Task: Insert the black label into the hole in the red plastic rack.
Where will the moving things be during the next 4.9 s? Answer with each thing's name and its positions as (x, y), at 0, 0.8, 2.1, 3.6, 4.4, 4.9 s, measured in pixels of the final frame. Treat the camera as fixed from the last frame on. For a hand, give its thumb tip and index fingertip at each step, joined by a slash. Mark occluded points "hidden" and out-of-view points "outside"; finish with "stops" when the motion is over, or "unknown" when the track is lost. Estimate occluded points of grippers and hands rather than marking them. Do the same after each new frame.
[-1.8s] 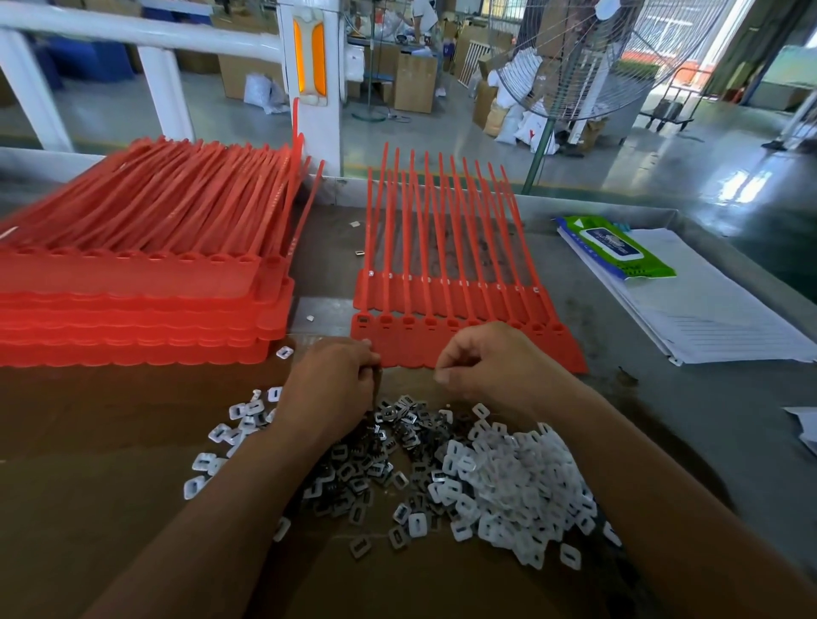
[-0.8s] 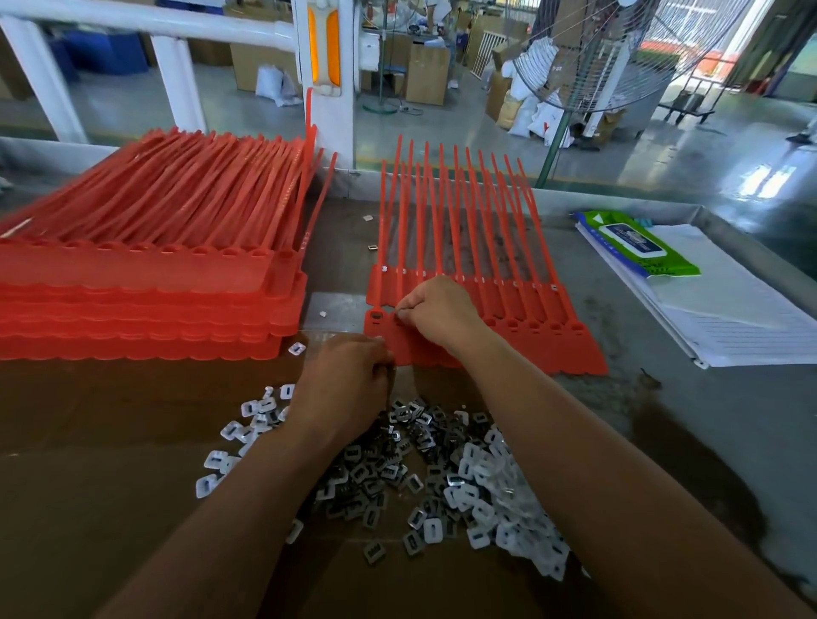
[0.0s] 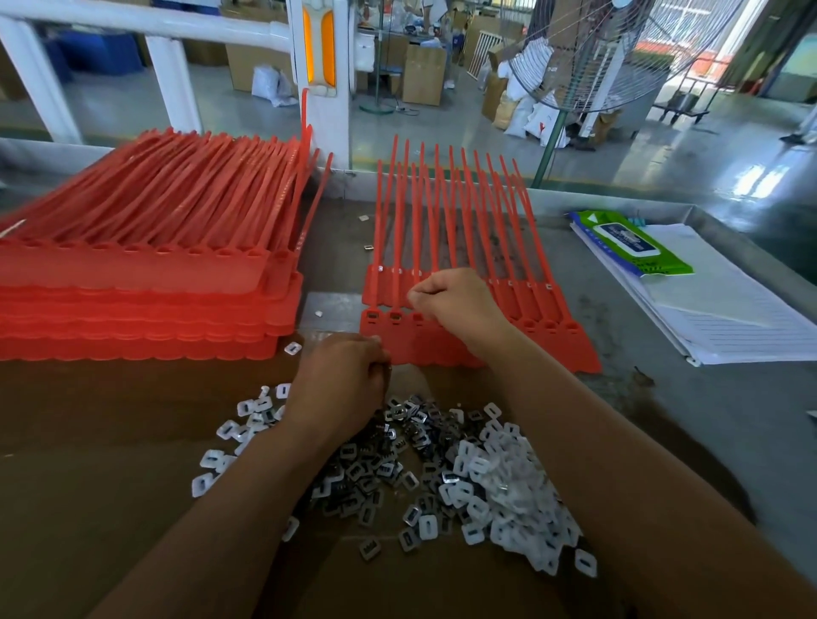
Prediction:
small dark metal label: hidden (470, 414) (417, 312) stops
right hand: (408, 295)/(405, 300) (468, 417)/(462, 414) (423, 302)/(422, 315) (434, 339)/(435, 342) (427, 415)/(425, 404) (426, 389)/(434, 401)

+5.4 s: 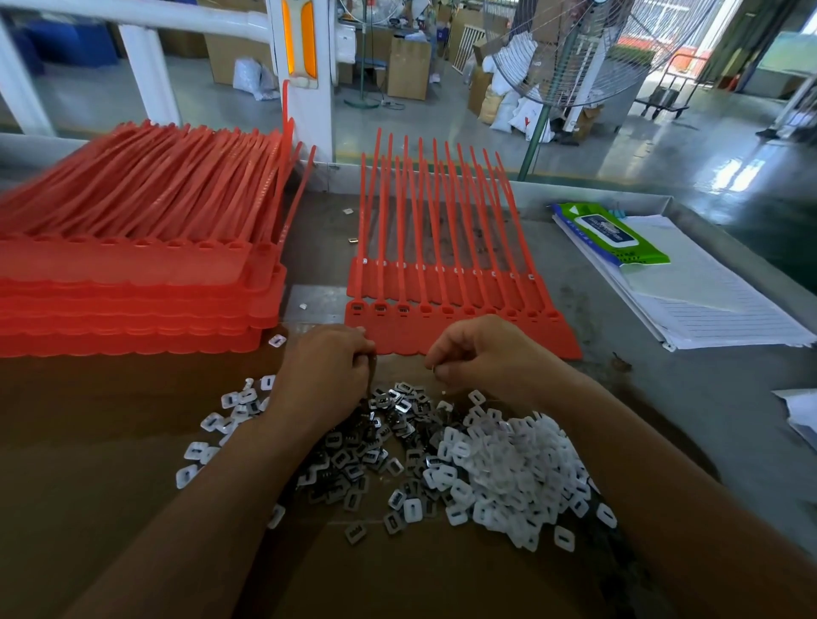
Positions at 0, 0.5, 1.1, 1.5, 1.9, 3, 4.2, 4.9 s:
small dark metal label: (430, 368) (434, 302) (422, 305) stops
small dark metal label: hidden hidden hidden hidden hidden (425, 369) (468, 336) (474, 332)
right hand: (432, 372)/(423, 370) (432, 302)/(429, 296) (425, 303)/(417, 307) (422, 303)/(419, 297) (426, 299)/(419, 297) (420, 362)/(424, 367) (462, 335)/(471, 333) (472, 328)/(481, 330)

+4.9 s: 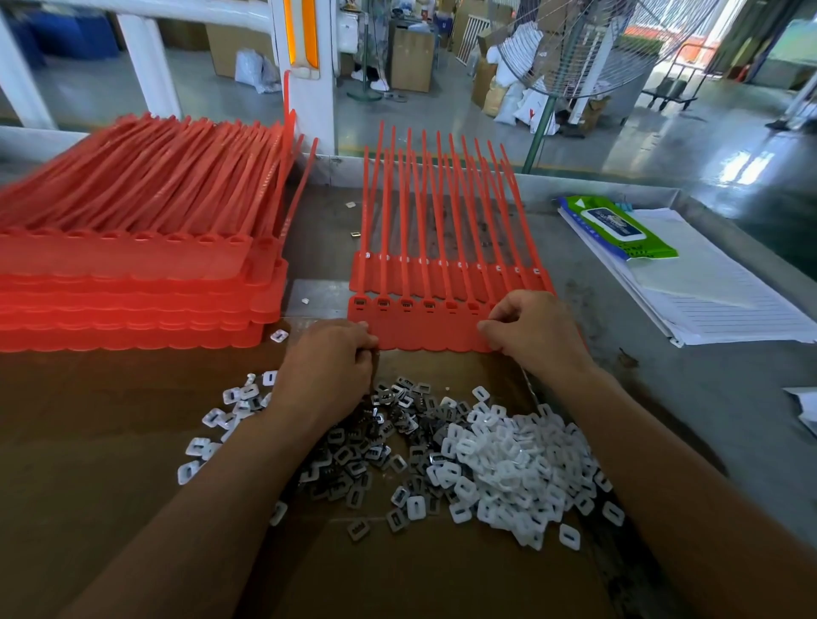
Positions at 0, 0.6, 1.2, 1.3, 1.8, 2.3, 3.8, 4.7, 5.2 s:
small dark metal label: (480, 325) (454, 296) (450, 302) stops
small dark metal label: hidden hidden hidden hidden hidden (424, 381) (472, 316) (471, 303) (472, 302)
right hand: (477, 322)/(486, 323) (459, 294)/(449, 289) (454, 299)/(445, 295) (454, 299)/(448, 295) (454, 294)/(447, 293) (422, 378)/(412, 370) (477, 314)/(463, 310) (473, 304)/(465, 297) (471, 300)/(468, 294)

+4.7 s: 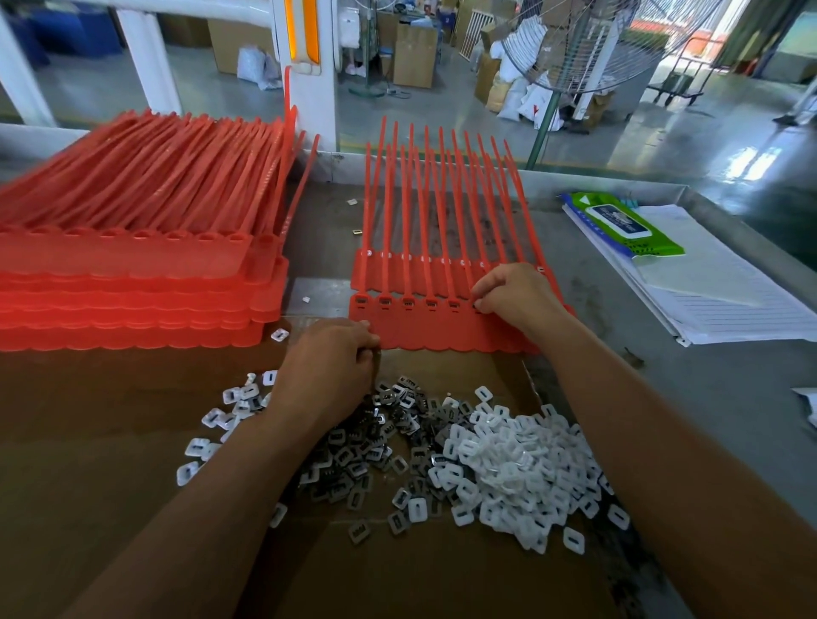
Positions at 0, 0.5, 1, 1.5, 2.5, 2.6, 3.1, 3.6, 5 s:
small dark metal label: hidden hidden hidden (404, 380) (490, 329) (504, 313) (497, 307) stops
right hand: (476, 304)/(467, 296) (473, 299)/(471, 293) (467, 298)/(462, 293) (402, 380)/(396, 371) (483, 327)/(480, 326) (499, 310)/(495, 307) (494, 303)/(487, 301) (494, 304)/(493, 297) (398, 374)/(384, 364)

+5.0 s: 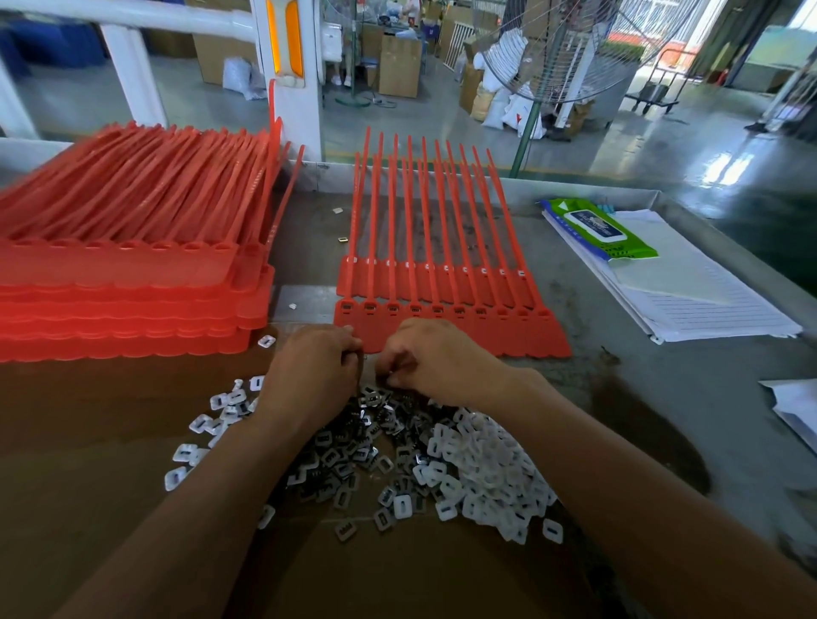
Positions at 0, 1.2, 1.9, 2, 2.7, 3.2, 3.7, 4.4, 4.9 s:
small dark metal label: (382, 379) (497, 313) stops
small dark metal label: hidden hidden hidden hidden hidden hidden (432, 399) (480, 360) (526, 309)
right hand: (383, 376)/(370, 367) (496, 305)/(484, 310) (498, 306)/(492, 311) (497, 307)/(497, 303) (492, 301)/(495, 295) (430, 401)/(418, 394) (422, 392)/(430, 396) (471, 364)/(474, 360) (526, 307)/(518, 305)

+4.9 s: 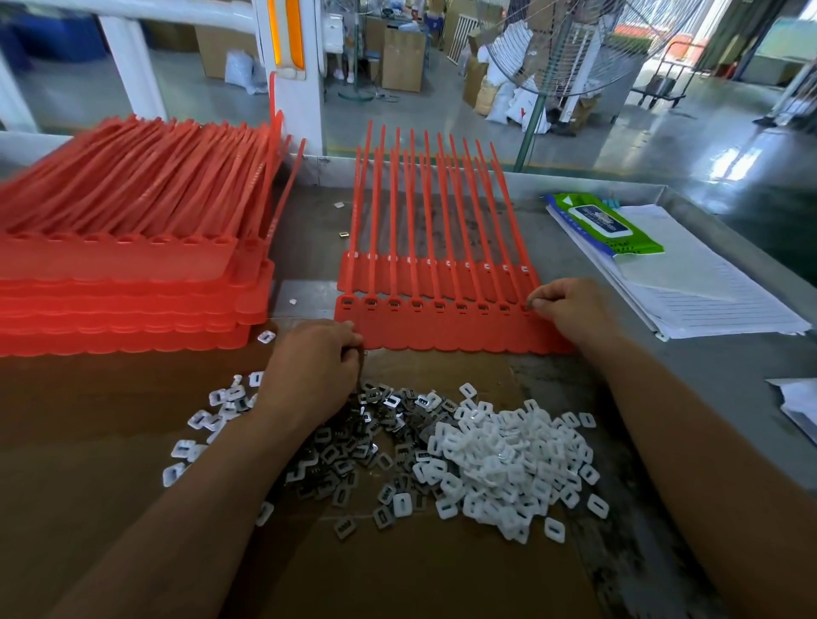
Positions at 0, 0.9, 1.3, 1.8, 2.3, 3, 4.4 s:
small dark metal label: hidden hidden hidden hidden (405, 390) (436, 369) (547, 306)
right hand: (530, 302)/(522, 300) (522, 306)/(523, 299) (523, 304)/(521, 300) (459, 333)/(459, 334) (402, 391)/(395, 385) (434, 367)/(424, 370) (549, 303)/(542, 306)

